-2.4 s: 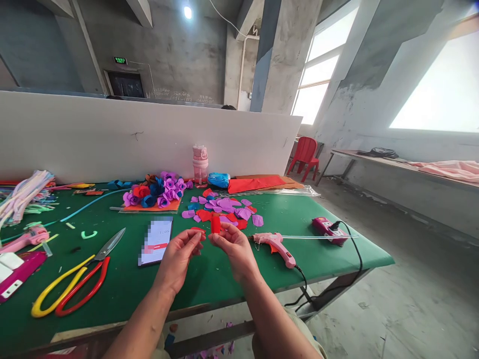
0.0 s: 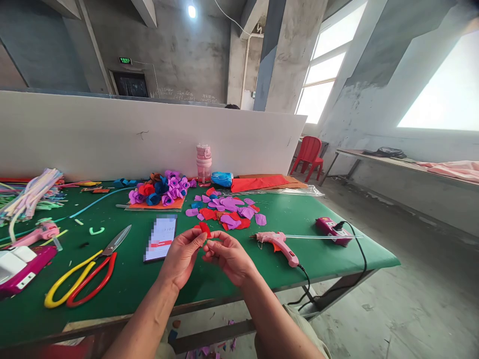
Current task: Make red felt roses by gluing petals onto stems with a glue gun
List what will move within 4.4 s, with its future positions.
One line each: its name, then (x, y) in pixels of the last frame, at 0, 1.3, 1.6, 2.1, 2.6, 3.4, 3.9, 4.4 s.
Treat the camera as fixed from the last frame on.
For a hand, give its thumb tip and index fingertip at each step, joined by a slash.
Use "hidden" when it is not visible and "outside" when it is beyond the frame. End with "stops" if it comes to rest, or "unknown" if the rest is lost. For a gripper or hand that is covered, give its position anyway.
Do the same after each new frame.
wire stem with red felt bud: (205, 232) (203, 231) (202, 232) (197, 233) (203, 228) (194, 234) (198, 228) (187, 235)
left hand: (208, 235)/(205, 238) (207, 236)/(207, 240) (207, 238)/(204, 244) (205, 237)/(198, 245) (199, 234)/(204, 232) (201, 235)/(199, 244) (202, 232)/(205, 235) (194, 239)/(193, 246)
right hand: (210, 242)/(209, 238) (209, 241)/(207, 246) (209, 244)/(206, 248) (206, 247)/(203, 252) (210, 242)/(208, 248) (204, 251)/(203, 257) (207, 247)/(204, 253) (202, 256)/(197, 264)

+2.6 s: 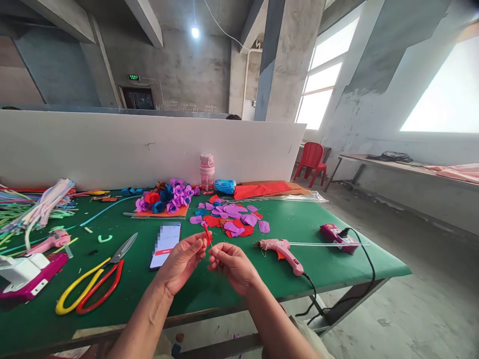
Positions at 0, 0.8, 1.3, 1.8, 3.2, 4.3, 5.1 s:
wire stem with red felt bud: (207, 235) (199, 240) (203, 235) (192, 242) (200, 228) (200, 235) (200, 235)
red felt petal: hidden hidden hidden hidden (243, 217) (224, 244) (229, 234)
left hand: (204, 241)/(209, 239) (206, 241)/(204, 250) (206, 238)/(210, 242) (200, 246)/(198, 253) (201, 236)/(203, 245) (202, 235)/(207, 241) (203, 236)/(207, 242)
right hand: (214, 249)/(212, 255) (209, 257)/(208, 263) (212, 254)/(209, 260) (207, 262)/(202, 270) (244, 214)/(241, 214) (227, 248)/(227, 248) (236, 232)/(233, 237)

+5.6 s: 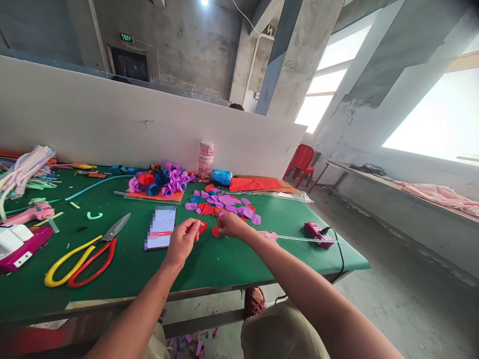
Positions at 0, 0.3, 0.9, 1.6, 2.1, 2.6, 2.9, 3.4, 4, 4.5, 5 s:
pink hot glue gun: (269, 236) (269, 236) (269, 236) (269, 236) (269, 236) (269, 236) (269, 236) (263, 235) (243, 246) (236, 244) (234, 245)
wire stem with red felt bud: (198, 221) (199, 221) (199, 221) (199, 222) (206, 223) (218, 223) (215, 232) (212, 235) hidden hidden hidden
red felt petal: (216, 230) (215, 229) (215, 229) (220, 220) (217, 231) (220, 246) (220, 250) (218, 250) (216, 253) stops
left hand: (201, 222)/(204, 228) (202, 222)/(205, 228) (202, 222)/(205, 227) (205, 224)/(205, 227) (215, 230)/(210, 237) (225, 241)/(220, 242) (223, 244)/(220, 246) (218, 245)/(217, 249) (215, 247)/(214, 253) stops
right hand: (222, 231)/(220, 233) (220, 234)/(218, 235) (216, 236)/(219, 236) (227, 223)/(224, 222) (216, 238)/(218, 234) (256, 237)/(256, 238) (280, 251)/(285, 252) (271, 237)/(265, 249) (246, 256)/(248, 259) (242, 257)/(250, 260) (240, 257)/(247, 262)

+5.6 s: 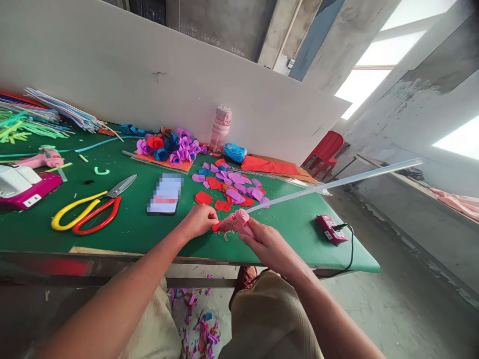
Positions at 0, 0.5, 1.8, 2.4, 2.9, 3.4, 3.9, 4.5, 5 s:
pink hot glue gun: (238, 221) (241, 220) (278, 220) stops
wire stem with red felt bud: hidden hidden (217, 202) (219, 197) (234, 186) (240, 194) stops
red felt petal: (216, 228) (217, 228) (220, 217) (219, 208) (240, 189) (243, 194) stops
left hand: (218, 222)/(215, 228) (216, 222)/(216, 228) (220, 210)/(217, 216) (217, 202)/(217, 205) (222, 205)/(220, 209) (233, 210)/(231, 214) (237, 212)/(231, 217) stops
right hand: (243, 234)/(242, 235) (247, 233)/(249, 238) (278, 222)/(279, 234) (224, 205)/(220, 209) (245, 189)/(238, 193) (249, 193)/(244, 200) stops

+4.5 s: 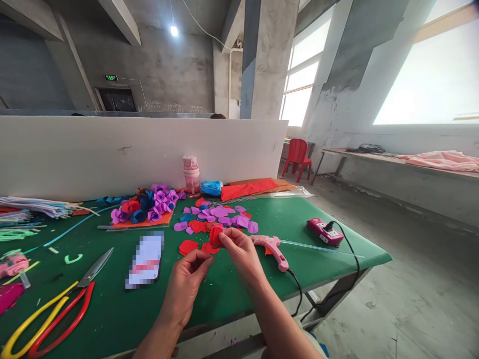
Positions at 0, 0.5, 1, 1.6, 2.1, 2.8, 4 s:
wire stem with red felt bud: (213, 237) (215, 237) (214, 238) (211, 237) (206, 243) (199, 250) (198, 245)
red felt petal: (216, 236) (217, 235) (216, 236) (214, 235) (208, 241) (201, 248) (199, 243)
left hand: (214, 258)/(212, 263) (215, 258)/(213, 265) (215, 257)/(212, 266) (213, 256)/(211, 265) (198, 249)/(201, 253) (195, 250)/(198, 254) (197, 249)/(198, 250)
right hand: (220, 233)/(219, 242) (222, 232)/(221, 241) (222, 232)/(219, 240) (213, 244)/(211, 239) (206, 255)/(209, 242) (199, 264)/(205, 251) (199, 253)/(201, 261)

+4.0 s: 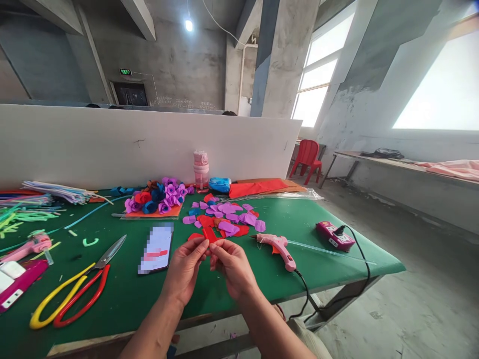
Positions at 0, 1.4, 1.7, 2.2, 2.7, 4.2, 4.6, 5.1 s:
wire stem with red felt bud: (209, 237) (204, 238) (203, 238) (204, 240) (206, 248) (206, 249) (208, 241) (208, 239)
red felt petal: (210, 235) (205, 235) (204, 236) (204, 238) (204, 245) (205, 249) (208, 240) (208, 237)
left hand: (208, 241)/(208, 242) (207, 241)/(203, 242) (206, 242)/(203, 244) (195, 235)/(195, 234) (200, 250)/(207, 252) (200, 246)/(200, 248) (210, 247)/(212, 246) (209, 243)/(211, 250)
right hand: (211, 245)/(212, 253) (209, 248)/(209, 254) (209, 249)/(209, 255) (208, 250)/(212, 255) (217, 255)/(215, 259) (211, 254)/(210, 258) (209, 247)/(211, 254) (211, 247)/(210, 255)

